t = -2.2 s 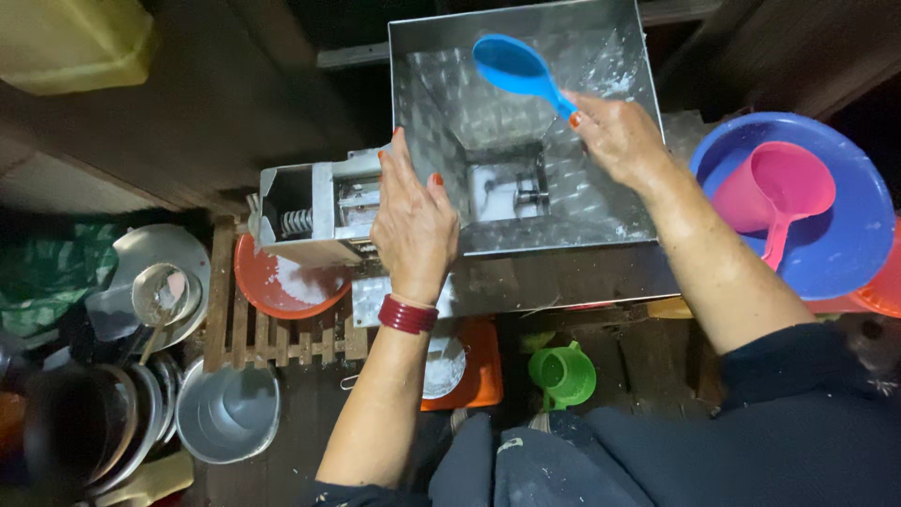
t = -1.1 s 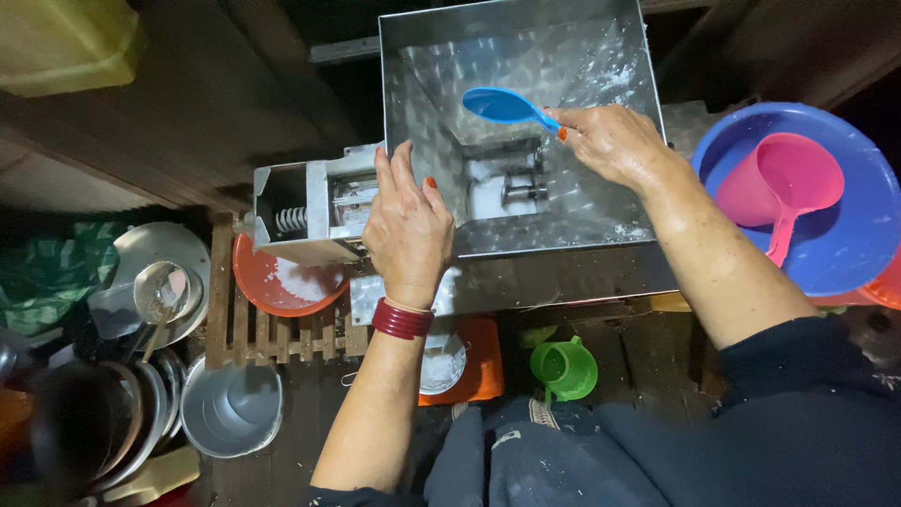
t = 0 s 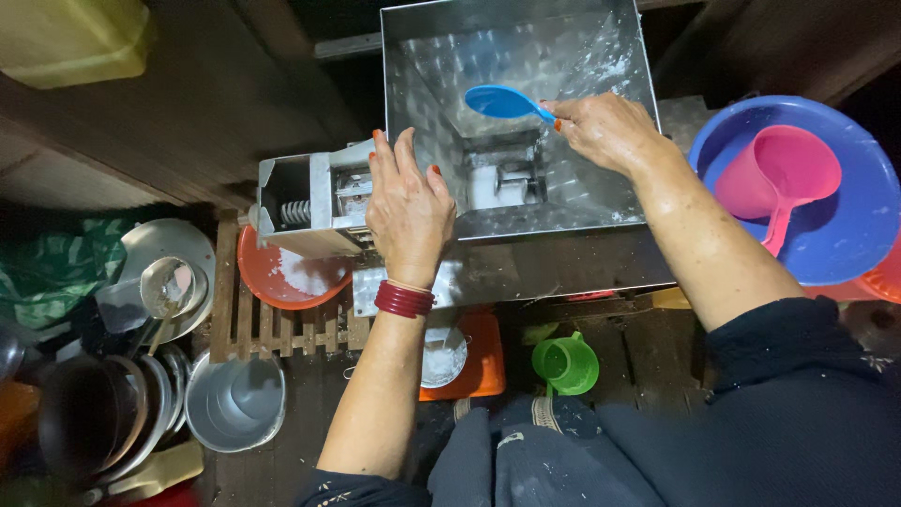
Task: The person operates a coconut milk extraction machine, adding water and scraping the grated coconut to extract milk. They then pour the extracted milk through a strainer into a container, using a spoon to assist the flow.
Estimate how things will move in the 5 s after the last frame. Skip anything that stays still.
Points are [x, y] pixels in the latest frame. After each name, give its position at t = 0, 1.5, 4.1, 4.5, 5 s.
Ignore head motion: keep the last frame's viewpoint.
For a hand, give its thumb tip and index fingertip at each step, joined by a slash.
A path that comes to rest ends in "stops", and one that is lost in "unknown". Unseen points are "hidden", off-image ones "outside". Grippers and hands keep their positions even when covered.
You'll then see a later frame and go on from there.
blue plastic spoon: [518, 106] [520, 114] hidden [565, 86] [567, 88]
right hand: [560, 125]/[541, 106] [563, 132]/[540, 113] [635, 131]/[633, 130] [609, 122]/[590, 88] [613, 126]/[592, 91]

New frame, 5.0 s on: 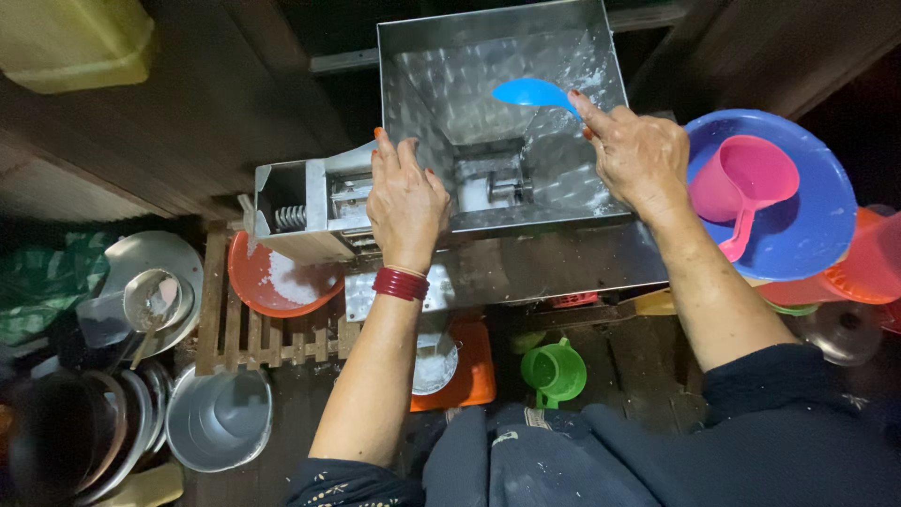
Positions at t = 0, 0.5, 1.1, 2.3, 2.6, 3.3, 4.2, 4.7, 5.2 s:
blue plastic spoon: [549, 96] [547, 98] [544, 101] [544, 120] [545, 120] [524, 181] [490, 197] [518, 176] [526, 122]
right hand: [592, 130]/[572, 98] [590, 132]/[571, 102] [588, 133]/[569, 104] [588, 155]/[562, 112] [587, 151]/[567, 114] [557, 176]/[562, 178] [522, 198]/[529, 197] [553, 165]/[553, 166] [568, 144]/[560, 132]

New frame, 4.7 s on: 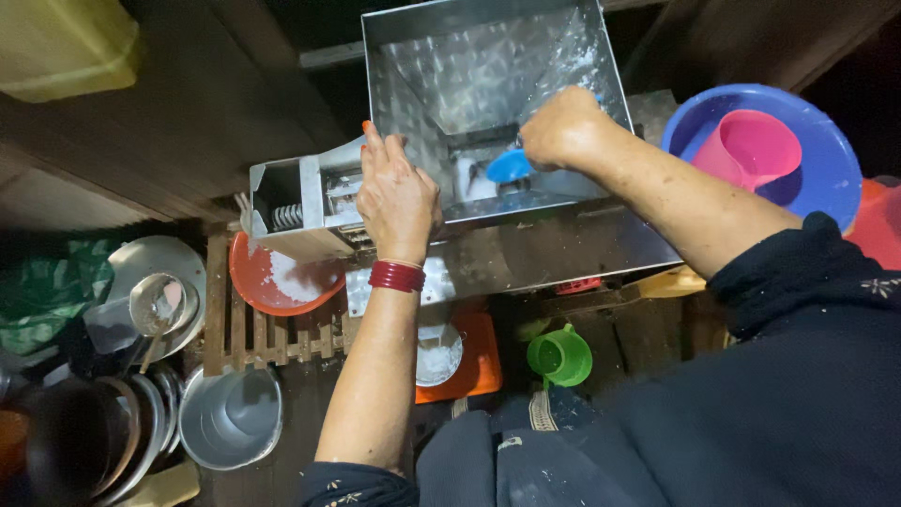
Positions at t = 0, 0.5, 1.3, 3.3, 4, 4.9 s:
blue plastic spoon: [514, 163] [520, 107] [525, 90] hidden hidden [527, 112]
left hand: [411, 169]/[400, 140] [413, 170]/[399, 140] [407, 168]/[396, 139] [455, 201]/[395, 155] [457, 203]/[379, 142] [433, 172]/[384, 125]
right hand: [549, 151]/[549, 151] [563, 128]/[554, 116] [582, 118]/[560, 96] unknown

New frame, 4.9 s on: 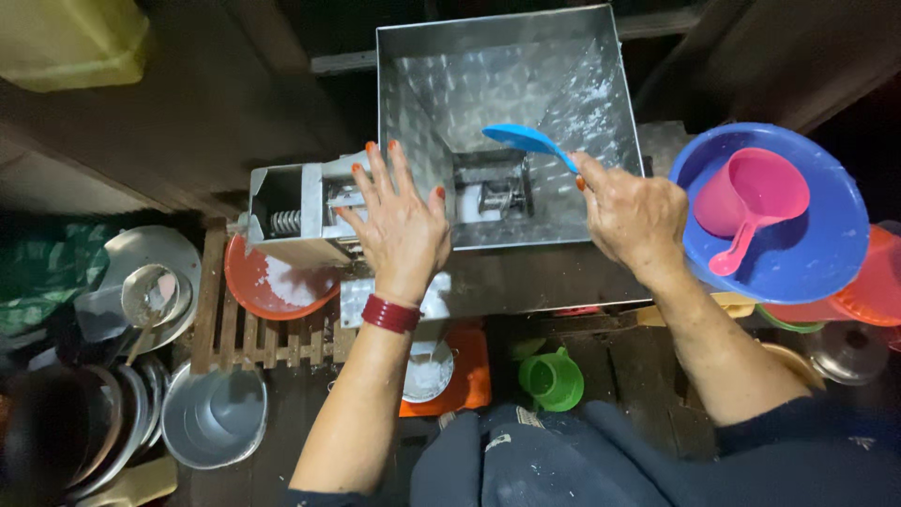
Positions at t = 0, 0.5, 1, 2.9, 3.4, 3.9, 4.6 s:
blue plastic spoon: [535, 141] [537, 142] [537, 141] hidden [559, 151] [552, 149] [541, 146]
left hand: [435, 193]/[389, 143] [437, 198]/[396, 142] [435, 194]/[397, 140] [441, 172]/[406, 148] [350, 327]/[323, 301] [310, 500]/[290, 490] [375, 238]/[351, 194]

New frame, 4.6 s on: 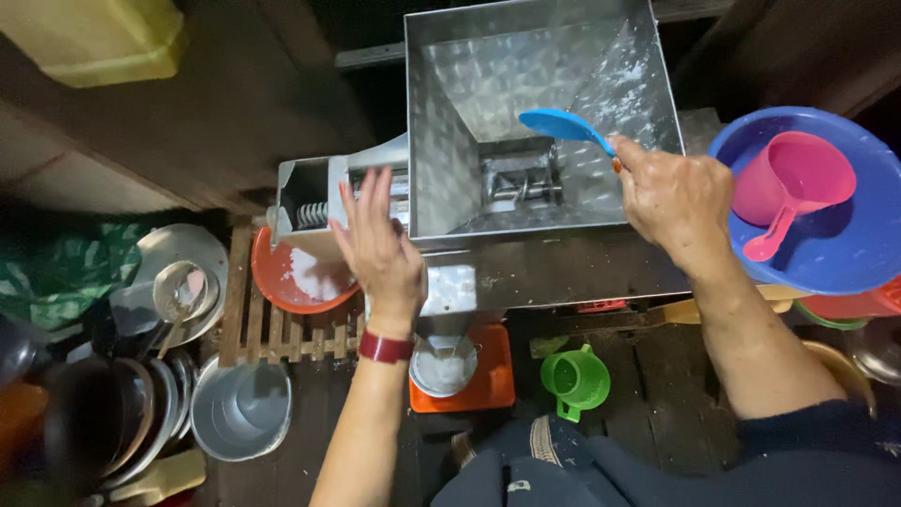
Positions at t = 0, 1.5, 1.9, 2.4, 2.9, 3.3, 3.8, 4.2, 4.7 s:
blue plastic spoon: [573, 128] hidden [589, 319] [487, 400] [470, 350] [463, 356] [453, 365] [452, 365] [453, 357]
left hand: [404, 225]/[380, 181] [338, 359]/[313, 333] [317, 409]/[309, 394] [352, 378]/[355, 356] [375, 385]/[392, 353] [370, 374]/[395, 356] [386, 369]/[404, 348] stops
right hand: [620, 165]/[613, 145] [728, 174]/[718, 174] [602, 379]/[606, 352] [496, 433]/[500, 408] [478, 376]/[478, 352] [481, 388]/[477, 364] [480, 400]/[469, 374] [488, 397]/[469, 367] [484, 396]/[473, 366]

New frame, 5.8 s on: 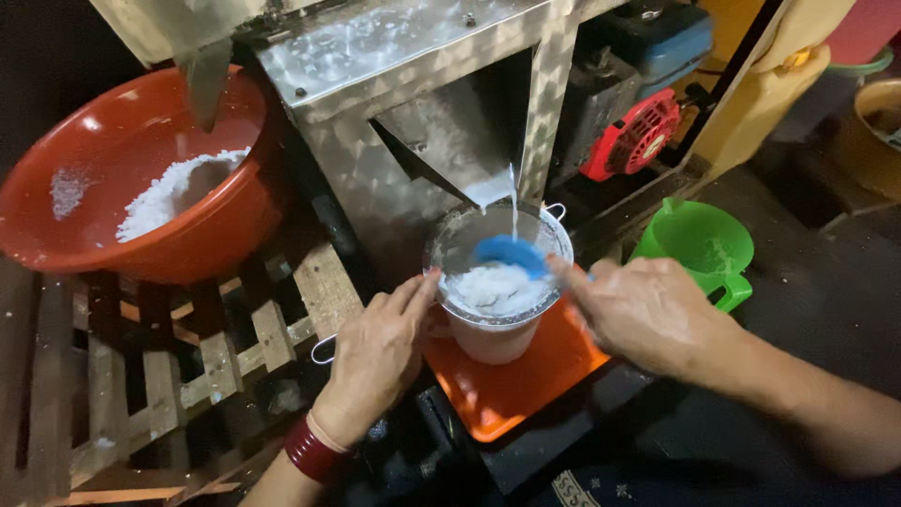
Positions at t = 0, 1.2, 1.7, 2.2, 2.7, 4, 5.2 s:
blue plastic spoon: [520, 256] [499, 261] [491, 283] [503, 254] [509, 291] [183, 167] [519, 218]
left hand: [416, 329]/[433, 272] [416, 317]/[430, 289] [416, 316]/[427, 288] [415, 313]/[426, 288] [413, 325]/[428, 290] [414, 320]/[424, 300] [417, 317]/[430, 295]
right hand: [589, 300]/[559, 246] [584, 293]/[542, 245] [553, 300]/[515, 277] [568, 260]/[528, 248] [596, 313]/[535, 290] [225, 172]/[176, 140] [589, 278]/[548, 232]

